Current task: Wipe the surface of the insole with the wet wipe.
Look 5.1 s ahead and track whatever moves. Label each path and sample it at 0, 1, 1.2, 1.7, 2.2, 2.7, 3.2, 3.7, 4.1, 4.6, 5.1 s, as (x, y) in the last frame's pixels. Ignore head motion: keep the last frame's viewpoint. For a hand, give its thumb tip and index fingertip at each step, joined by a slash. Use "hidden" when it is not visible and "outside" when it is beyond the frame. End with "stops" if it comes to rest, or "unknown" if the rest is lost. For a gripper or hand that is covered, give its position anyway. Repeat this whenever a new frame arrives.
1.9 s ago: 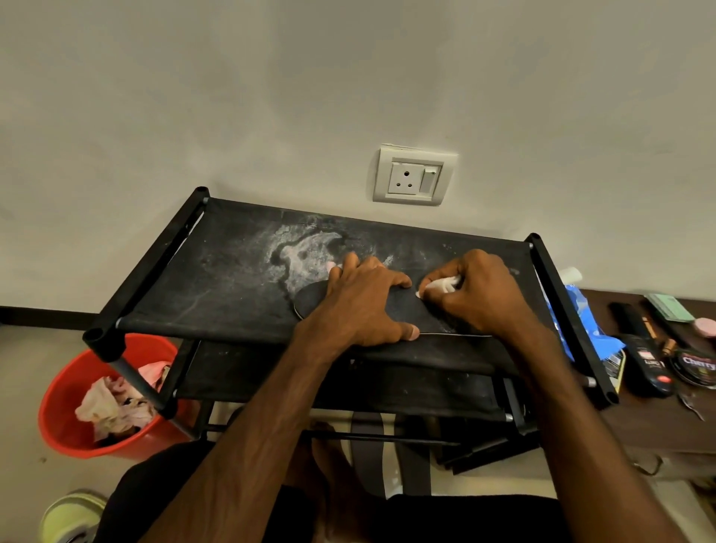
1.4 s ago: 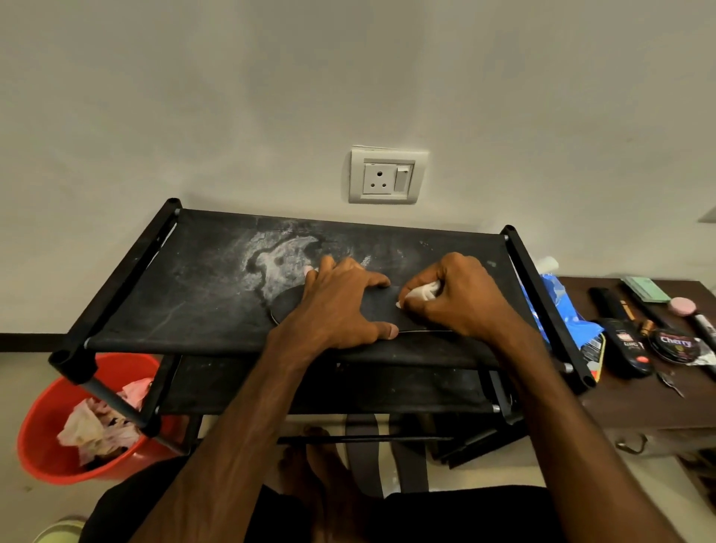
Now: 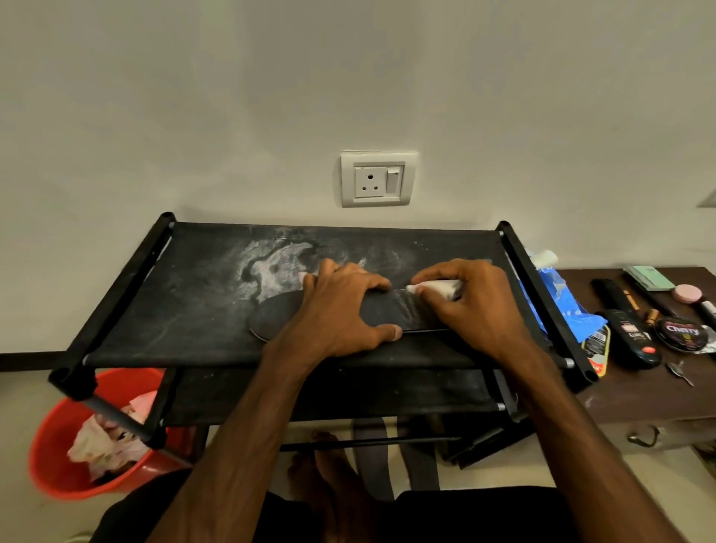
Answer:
white wet wipe: (440, 289) (408, 307) (405, 306) (414, 317) (422, 317) (420, 308) (404, 285) (402, 280) (401, 290) (433, 286) (417, 284)
right hand: (421, 288)/(413, 281) (399, 315)/(388, 314) (393, 314)/(381, 311) (400, 329)/(388, 327) (407, 328)/(400, 328) (403, 317)/(400, 315) (391, 292)/(386, 292) (390, 286)/(386, 287) (387, 301)/(383, 300) (416, 301)/(412, 297) (402, 295)/(400, 293)

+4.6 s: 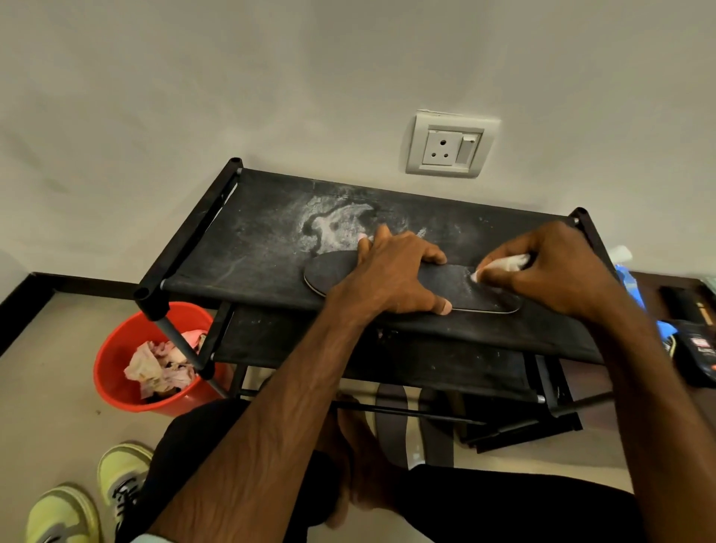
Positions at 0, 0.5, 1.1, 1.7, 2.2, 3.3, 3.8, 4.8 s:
white wet wipe: (505, 264) (484, 260) (489, 268) (477, 279) (470, 253) (482, 284) (468, 294) (449, 262)
left hand: (454, 306)/(447, 257) (454, 306)/(447, 256) (453, 306)/(446, 256) (453, 305)/(446, 257) (453, 303)/(444, 251) (431, 296)/(418, 249) stops
right hand: (482, 277)/(479, 272) (465, 270)/(464, 267) (468, 279)/(465, 276) (458, 287)/(451, 283) (453, 254)/(451, 248) (466, 293)/(458, 286) (450, 304)/(441, 298) (437, 268)/(428, 262)

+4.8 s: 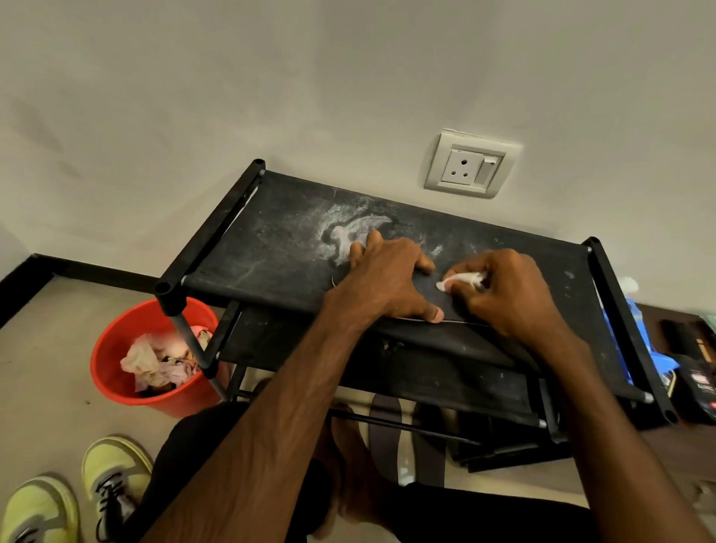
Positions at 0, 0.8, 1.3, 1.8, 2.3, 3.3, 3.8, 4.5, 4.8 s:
white wet wipe: (464, 280) (467, 302) (452, 265) (445, 280) (436, 297) (403, 295) (395, 279) (396, 256) (374, 255)
dark grey insole: (440, 299) (432, 296) (433, 295) (434, 295) (438, 296) (426, 297) stops
left hand: (445, 311)/(434, 264) (418, 316)/(406, 256) (423, 317)/(412, 256) (421, 316)/(411, 255) (424, 321)/(412, 257) (378, 309)/(376, 250) (377, 306)/(372, 236) (379, 309)/(358, 238) (378, 310)/(356, 231)
right hand: (452, 285)/(444, 278) (449, 310)/(442, 303) (443, 266)/(432, 259) (431, 288)/(422, 280) (417, 305)/(405, 296) (385, 299)/(377, 292) (378, 283)/(373, 279) (385, 260)/(376, 255) (364, 259)/(351, 253)

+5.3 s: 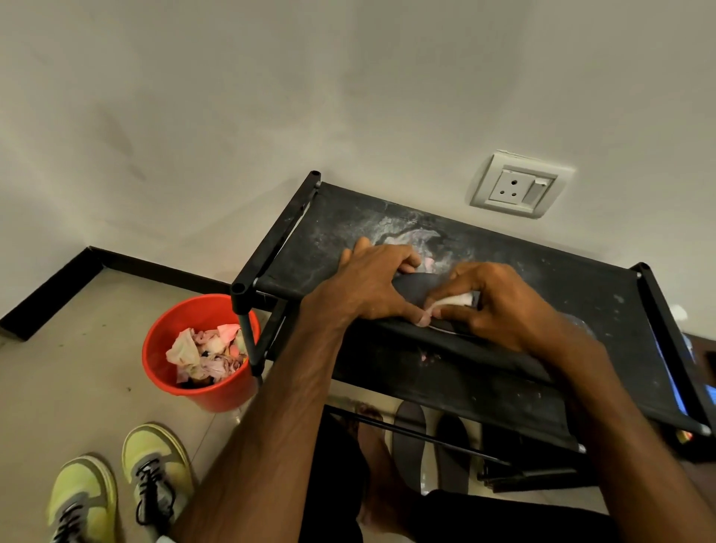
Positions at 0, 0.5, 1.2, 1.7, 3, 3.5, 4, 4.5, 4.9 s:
white wet wipe: (453, 300) (439, 294) (465, 279) (462, 276) (605, 298) (592, 313) (576, 318) (580, 326) (586, 316)
dark grey insole: (475, 310) (477, 313) (479, 313) (478, 313) (484, 311) (450, 309) stops
left hand: (433, 317)/(423, 259) (433, 318)/(421, 257) (432, 319)/(427, 263) (432, 320)/(429, 264) (559, 342)/(546, 283) (524, 342)/(512, 295) (522, 344)/(519, 295) stops
right hand: (437, 315)/(421, 307) (424, 308)/(408, 294) (450, 282)/(441, 276) (446, 276)/(439, 268) (587, 292)/(585, 285) (575, 309)/(572, 302) (558, 314)/(551, 315) (561, 328)/(556, 325) (563, 314)/(561, 314)

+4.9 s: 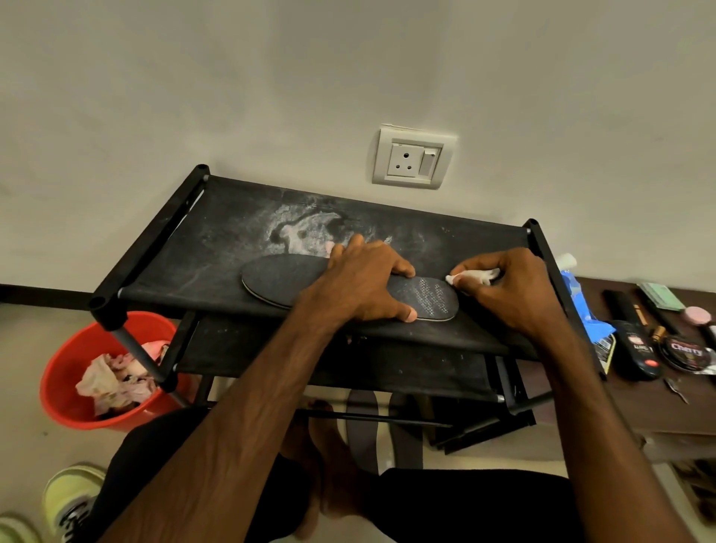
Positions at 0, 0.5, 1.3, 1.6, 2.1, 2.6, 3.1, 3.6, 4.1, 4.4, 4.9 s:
white wet wipe: (474, 275) (471, 284) (467, 300) (464, 287) (470, 297) (455, 274) (450, 272) (453, 301) (446, 296) (441, 280) (451, 297)
right hand: (456, 277)/(453, 277) (457, 288)/(451, 287) (448, 308)/(442, 304) (447, 293)/(443, 291) (449, 304)/(444, 300) (440, 280)/(436, 277) (436, 278)/(431, 272) (436, 312)/(429, 308) (429, 305)/(420, 302) (425, 285)/(419, 281) (434, 309)/(428, 304)

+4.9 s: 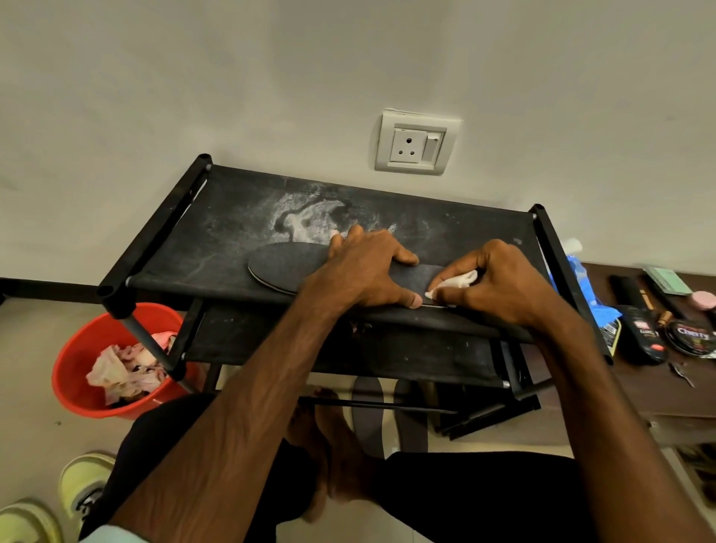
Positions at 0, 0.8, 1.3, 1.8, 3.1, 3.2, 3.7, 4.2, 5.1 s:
white wet wipe: (455, 282) (456, 286) (457, 295) (462, 288) (428, 265) (443, 262) (462, 274) (441, 263) (475, 279)
right hand: (439, 294)/(433, 289) (449, 286)/(436, 281) (448, 294)/(436, 287) (452, 288)/(443, 282) (419, 268)/(411, 262) (435, 264)/(426, 257) (448, 273)/(443, 270) (428, 264)/(424, 260) (461, 275)/(455, 273)

